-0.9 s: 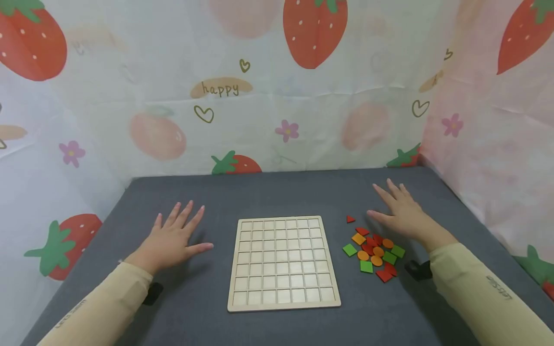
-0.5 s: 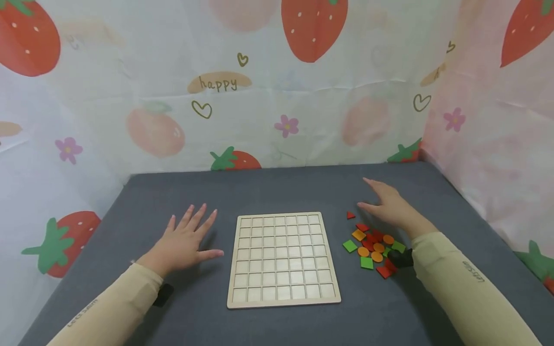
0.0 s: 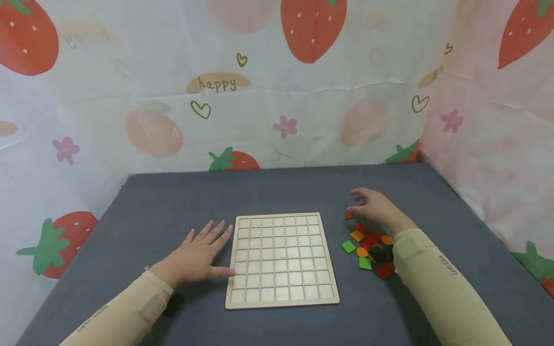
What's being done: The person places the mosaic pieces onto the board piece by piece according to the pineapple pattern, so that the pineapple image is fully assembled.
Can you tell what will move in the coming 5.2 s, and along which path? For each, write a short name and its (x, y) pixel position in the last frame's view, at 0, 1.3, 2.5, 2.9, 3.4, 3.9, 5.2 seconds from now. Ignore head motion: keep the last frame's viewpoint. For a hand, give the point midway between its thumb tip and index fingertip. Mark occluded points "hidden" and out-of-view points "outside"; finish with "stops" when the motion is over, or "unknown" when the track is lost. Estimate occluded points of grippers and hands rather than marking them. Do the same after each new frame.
red triangle tile: (349, 216) (348, 216) (294, 214) (282, 216) (279, 219) stops
right hand: (340, 199) (341, 214) (293, 210) (280, 211) (276, 213) stops

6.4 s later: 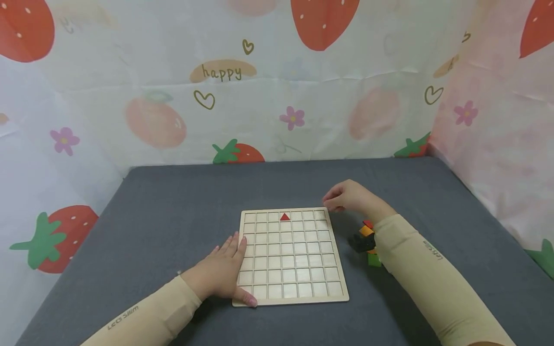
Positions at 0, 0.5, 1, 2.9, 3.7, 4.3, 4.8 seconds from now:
red quarter-circle tile: (368, 224) (368, 224) (369, 224) (349, 207) (317, 211) (292, 217) (280, 221)
right hand: (318, 202) (351, 209) (358, 218) (340, 208) (309, 205) (289, 212) (279, 216)

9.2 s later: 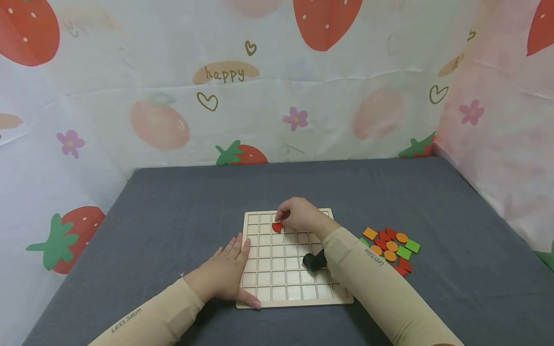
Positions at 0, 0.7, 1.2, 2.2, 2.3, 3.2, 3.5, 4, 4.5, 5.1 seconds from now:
orange square tile: (370, 234) (370, 234) (370, 234) (370, 234) (370, 234) (370, 234) (370, 234) (368, 232) (366, 231) (332, 216)
right hand: (277, 220) (274, 224) (273, 226) (284, 213) (290, 210) (360, 216) (359, 224) (358, 229) (358, 228) (324, 215)

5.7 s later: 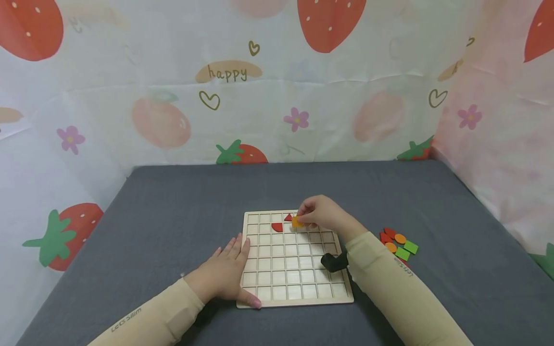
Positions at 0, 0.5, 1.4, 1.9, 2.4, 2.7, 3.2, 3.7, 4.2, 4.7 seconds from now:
right hand: (294, 216) (286, 220) (287, 220) (294, 213) (327, 207) (350, 208) (369, 219) (376, 229) (377, 230) (370, 219)

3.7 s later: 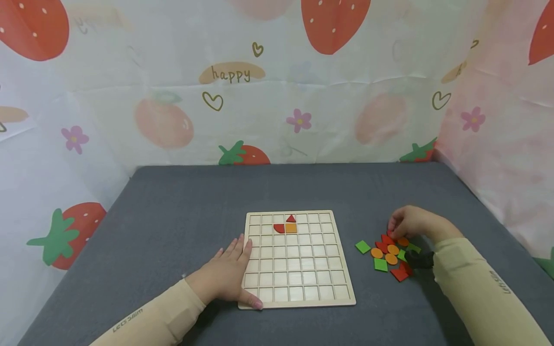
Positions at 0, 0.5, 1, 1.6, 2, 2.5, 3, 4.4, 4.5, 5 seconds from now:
red quarter-circle tile: (391, 235) (391, 233) (386, 227) (373, 221) (353, 219) (334, 217) (321, 220) (305, 227) stops
right hand: (379, 231) (379, 232) (373, 221) (360, 215) (344, 213) (326, 211) (314, 216) (299, 218) stops

